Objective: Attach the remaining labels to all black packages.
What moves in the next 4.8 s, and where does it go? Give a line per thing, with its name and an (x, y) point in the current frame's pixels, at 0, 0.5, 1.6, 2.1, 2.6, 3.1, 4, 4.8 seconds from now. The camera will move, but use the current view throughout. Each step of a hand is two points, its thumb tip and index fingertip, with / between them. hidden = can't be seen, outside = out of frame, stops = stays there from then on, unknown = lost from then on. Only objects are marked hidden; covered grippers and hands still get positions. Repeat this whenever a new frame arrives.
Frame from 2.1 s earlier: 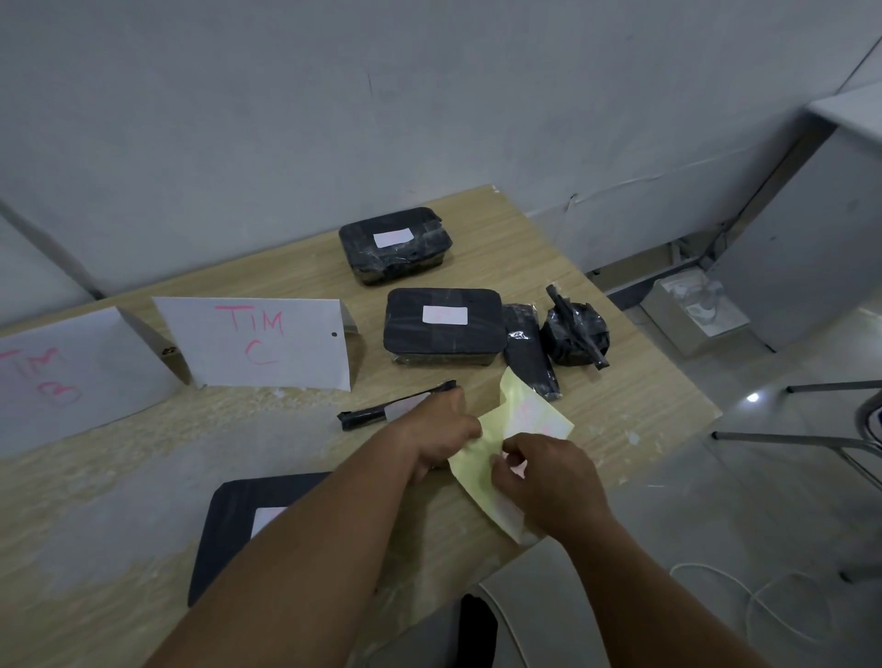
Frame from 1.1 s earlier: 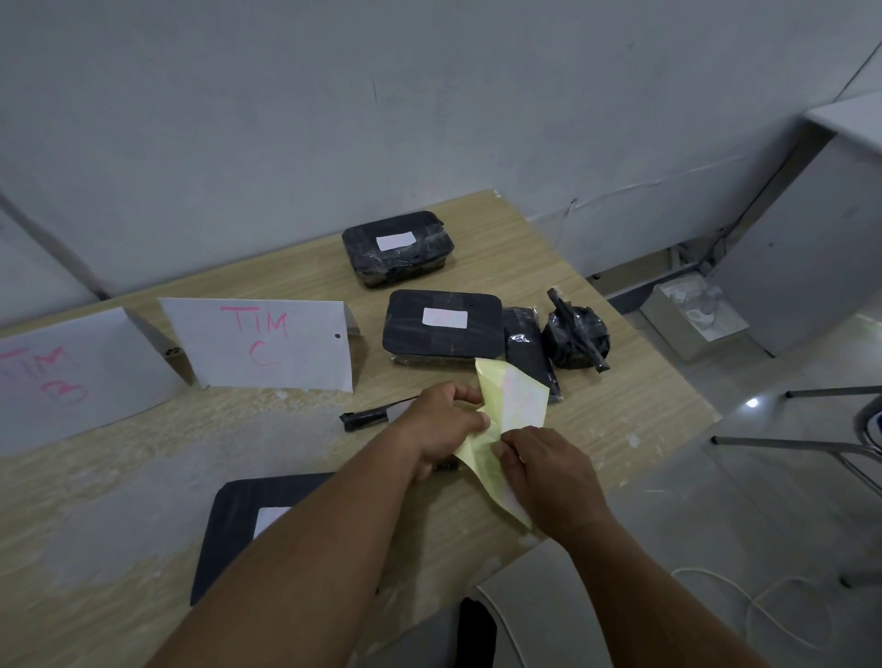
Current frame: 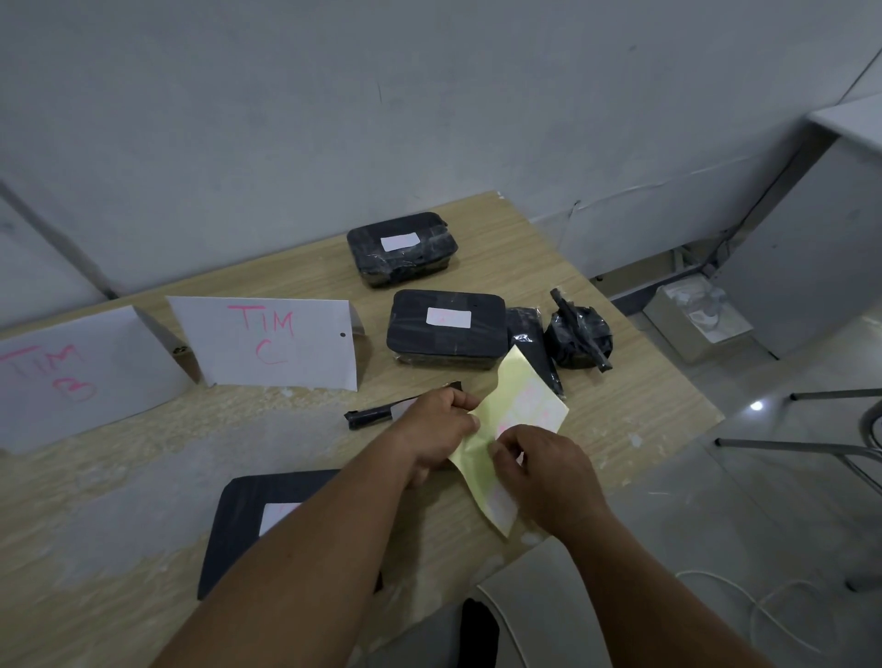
yellow label backing sheet: (504, 438) (505, 442) (508, 476) (508, 476) (508, 476) (508, 476) (508, 476) (521, 474)
white sticker label: hidden hidden (526, 414) (517, 408) (525, 395) (536, 372) (539, 362) (535, 362)
left hand: (476, 420)/(483, 406) (466, 423)/(481, 412) (540, 433)/(521, 402) (503, 387)/(499, 396) (510, 371)/(505, 386) (530, 339)/(522, 345) (531, 327)/(522, 338) (535, 450)/(528, 400)
right hand: (493, 443)/(502, 450) (501, 446)/(507, 454) (541, 411)/(533, 424) (538, 400)/(537, 405) (542, 405)/(541, 421) (551, 383)/(555, 403) (555, 370)/(549, 384) (592, 434)/(593, 441)

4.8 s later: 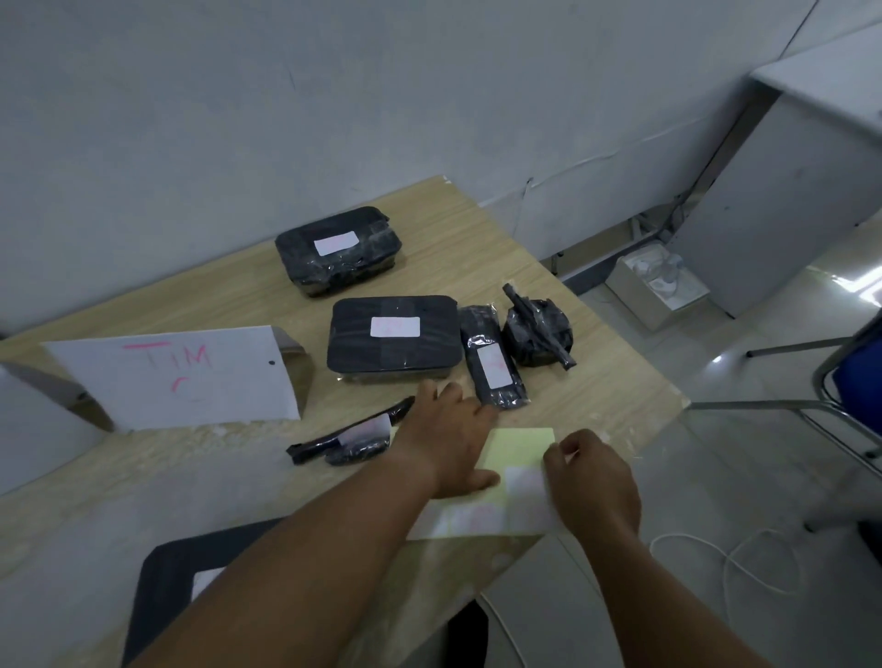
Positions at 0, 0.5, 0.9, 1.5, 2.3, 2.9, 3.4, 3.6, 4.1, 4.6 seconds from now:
yellow label backing sheet: (489, 488) (481, 496) (479, 489) (481, 468) (468, 470) (445, 489) (451, 508) stops
white sticker label: (525, 482) (527, 480) (533, 434) (512, 435) (496, 440) (544, 441) (509, 440) (507, 433) (512, 367) (539, 318)
left hand: (499, 468)/(488, 411) (499, 456)/(492, 434) (502, 444)/(508, 451) (479, 441)/(497, 448) (453, 451)/(460, 468) (412, 450)/(418, 438) (510, 456)/(500, 417) (497, 421)/(488, 419) (503, 340)/(499, 357) (529, 288)/(520, 298)
right hand: (558, 441)/(560, 447) (522, 474)/(538, 455) (496, 459)/(516, 439) (490, 459)/(495, 450) (491, 462)/(485, 472) (565, 442)/(558, 464) (519, 432)/(509, 445) (519, 423)/(505, 439) (534, 382)/(533, 406) (566, 321)/(564, 337)

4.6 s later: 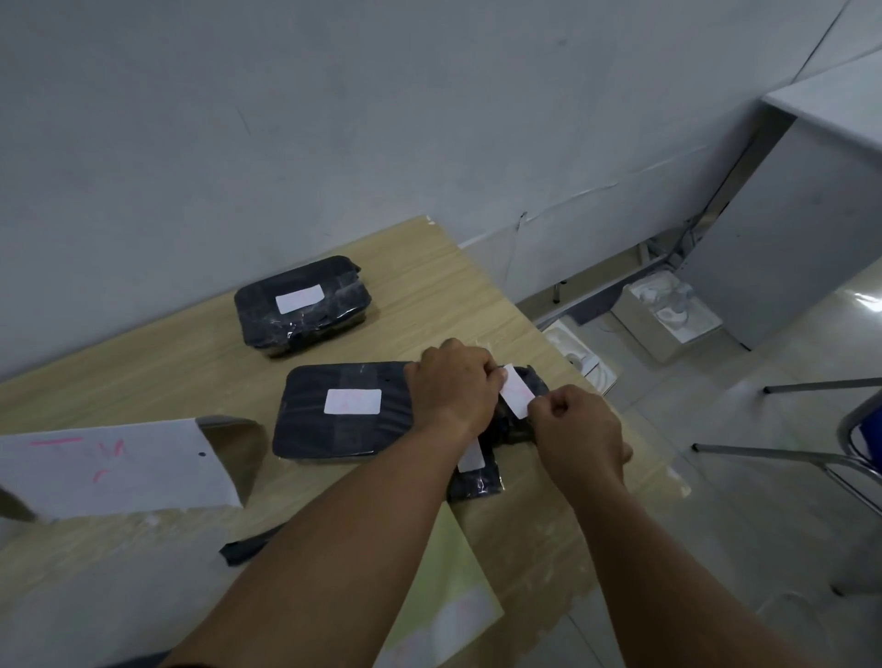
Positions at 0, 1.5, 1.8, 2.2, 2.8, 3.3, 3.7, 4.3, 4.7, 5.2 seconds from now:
yellow label backing sheet: (434, 592) (434, 592) (419, 583) (432, 568) (438, 657) (445, 640) (418, 582) (394, 545) (376, 559) (371, 565)
white sticker label: (515, 391) (488, 425) (502, 510) (503, 517) (498, 524) stops
white sticker label: hidden (472, 609) (468, 615) (471, 608) hidden hidden hidden (405, 505) (411, 561) (412, 548)
long thin black package: hidden (491, 438) (499, 524) (499, 530) (492, 548) stops
left hand: (503, 358)/(495, 367) (402, 439)/(387, 452) (406, 559)/(386, 508) (413, 610)/(375, 513) (428, 624)/(407, 551) outside/(388, 585) (368, 601)/(367, 571) (343, 556)/(361, 550) (359, 558)/(383, 556) (361, 575)/(372, 550)
right hand: (545, 397)/(543, 415) (508, 469)/(515, 482) (520, 556)/(530, 565) (502, 547)/(544, 546) (457, 583)/(470, 569) (459, 581)/(475, 574) (447, 575)/(463, 555) (362, 592)/(406, 533) (364, 581)/(404, 515) (375, 574)/(397, 534)

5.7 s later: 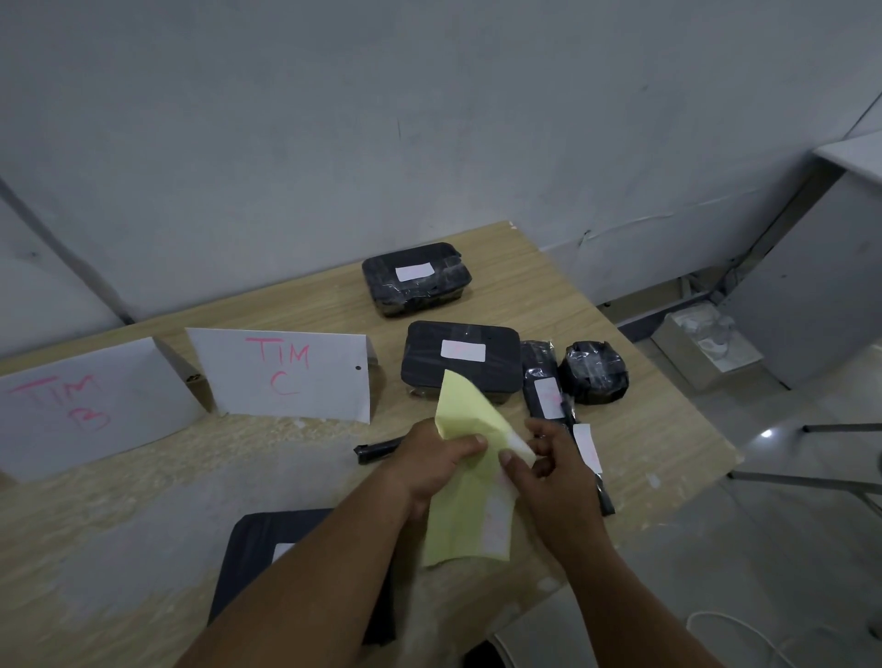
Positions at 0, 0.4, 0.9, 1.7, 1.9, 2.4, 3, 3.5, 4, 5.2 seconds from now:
yellow label backing sheet: (475, 472) (473, 459) (483, 489) (489, 512) (484, 510) (491, 504) (476, 531) stops
white sticker label: (518, 449) (517, 406) (504, 419) (499, 425) (500, 424) (538, 434) (540, 428) (558, 412) (602, 368) (595, 363)
white sticker label: hidden (507, 461) hidden hidden hidden (513, 481) (497, 499) stops
left hand: (483, 439)/(482, 431) (485, 431)/(449, 320) (479, 411)/(481, 406) (490, 413)/(504, 418) (488, 415)/(503, 423) (447, 414)/(456, 426) (527, 423)/(517, 421) (549, 408)/(539, 417) (581, 352)/(582, 367) (553, 343)/(542, 357)
right hand: (502, 454)/(522, 424) (503, 450)/(514, 409) (497, 448)/(501, 412) (502, 425)/(504, 426) (505, 424)/(504, 431) (563, 424)/(550, 441) (563, 421)/(549, 433) (581, 409)/(574, 419) (625, 363)/(620, 372) (586, 367)/(587, 380)

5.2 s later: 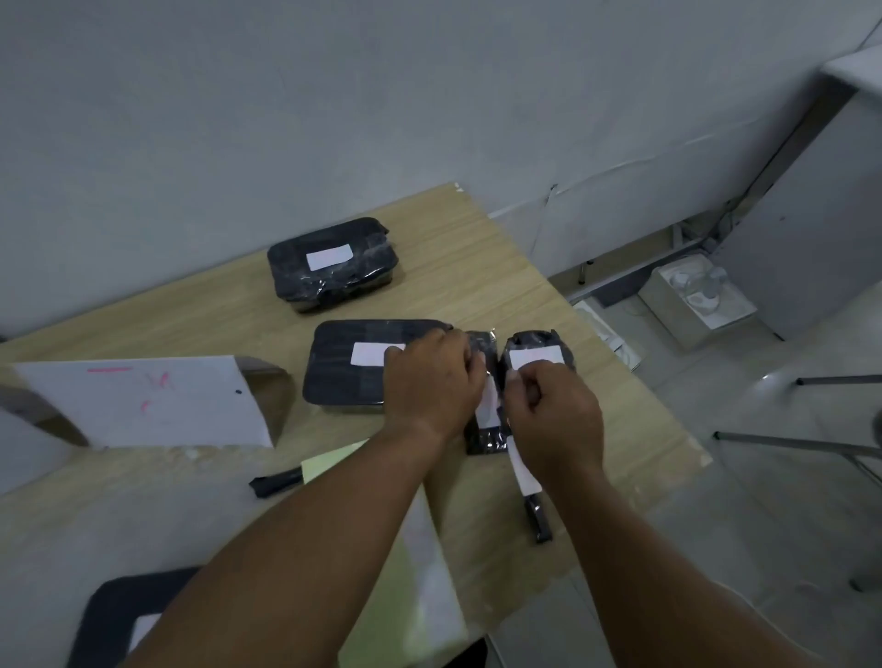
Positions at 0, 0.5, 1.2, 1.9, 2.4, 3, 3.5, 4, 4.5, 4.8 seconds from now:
yellow label backing sheet: (400, 572) (400, 572) (386, 581) (371, 523) (384, 487) (377, 513) (375, 524) (385, 519) (384, 533) (412, 525)
white sticker label: (418, 530) (418, 530) (400, 541) (400, 505) (417, 511) (413, 506) (404, 517) (415, 505) (412, 510) (445, 481)
left hand: (477, 347)/(463, 365) (375, 421)/(362, 441) (352, 450)/(343, 436) (357, 447)/(298, 411) (366, 451)/(373, 450) (359, 436)/(361, 436) (375, 453)/(309, 370) (360, 446)/(298, 389) (350, 461)/(304, 403) (351, 465)/(295, 406)
right hand: (515, 375)/(517, 390) (417, 503)/(440, 479) (412, 507)/(414, 511) (400, 480)/(402, 499) (401, 472)/(422, 422) (397, 477)/(405, 450) (406, 479)/(415, 483) (413, 475)/(422, 450) (419, 488)/(418, 492) (458, 481)/(448, 492)

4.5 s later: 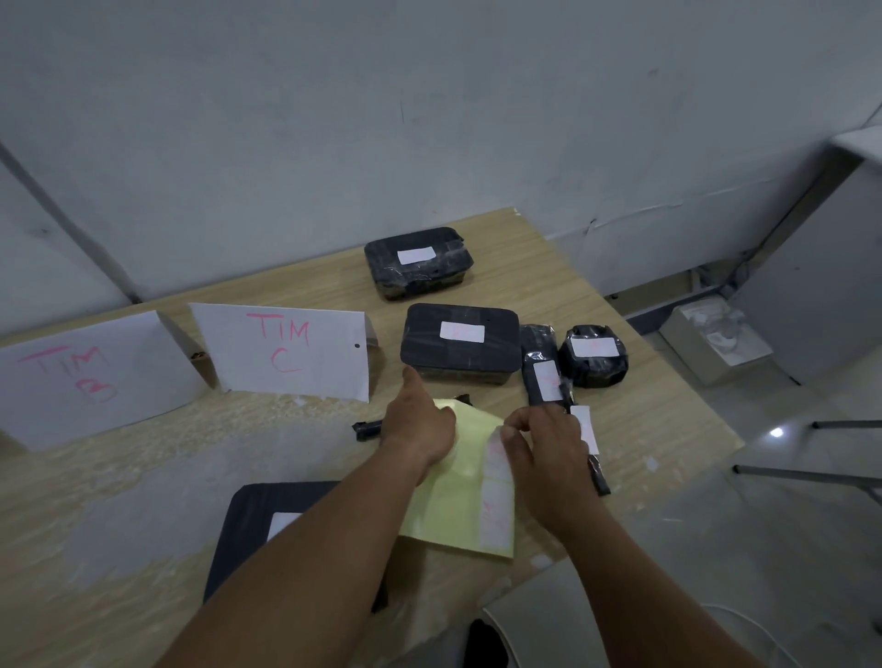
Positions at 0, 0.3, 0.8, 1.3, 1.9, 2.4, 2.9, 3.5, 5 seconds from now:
yellow label backing sheet: (464, 477) (487, 473) (487, 469) (495, 526) (479, 527) stops
white sticker label: (496, 452) (532, 421) (550, 417) (582, 395) (535, 387) (523, 394) (510, 405) (481, 441) (480, 435)
short black wrapped package: hidden hidden hidden (413, 444) (413, 444) (413, 444) (421, 455) (449, 437) (452, 439)
thin black package with label: (372, 430) (372, 430) (372, 430) (372, 430) (399, 416) (396, 405) (415, 429) stops
left hand: (444, 408)/(405, 361) (445, 412)/(400, 362) (436, 416)/(394, 363) (503, 476)/(497, 392) (410, 424)/(400, 421) (405, 423)/(394, 416) (401, 458)/(402, 448) (454, 469)/(451, 444) (456, 462)/(454, 440)
right hand: (509, 427)/(507, 430) (549, 414)/(542, 420) (585, 409)/(575, 416) (614, 395)/(603, 398) (562, 383)/(551, 381) (552, 387)/(542, 392) (534, 396)/(525, 401) (497, 426)/(493, 429) (469, 435)/(509, 410)

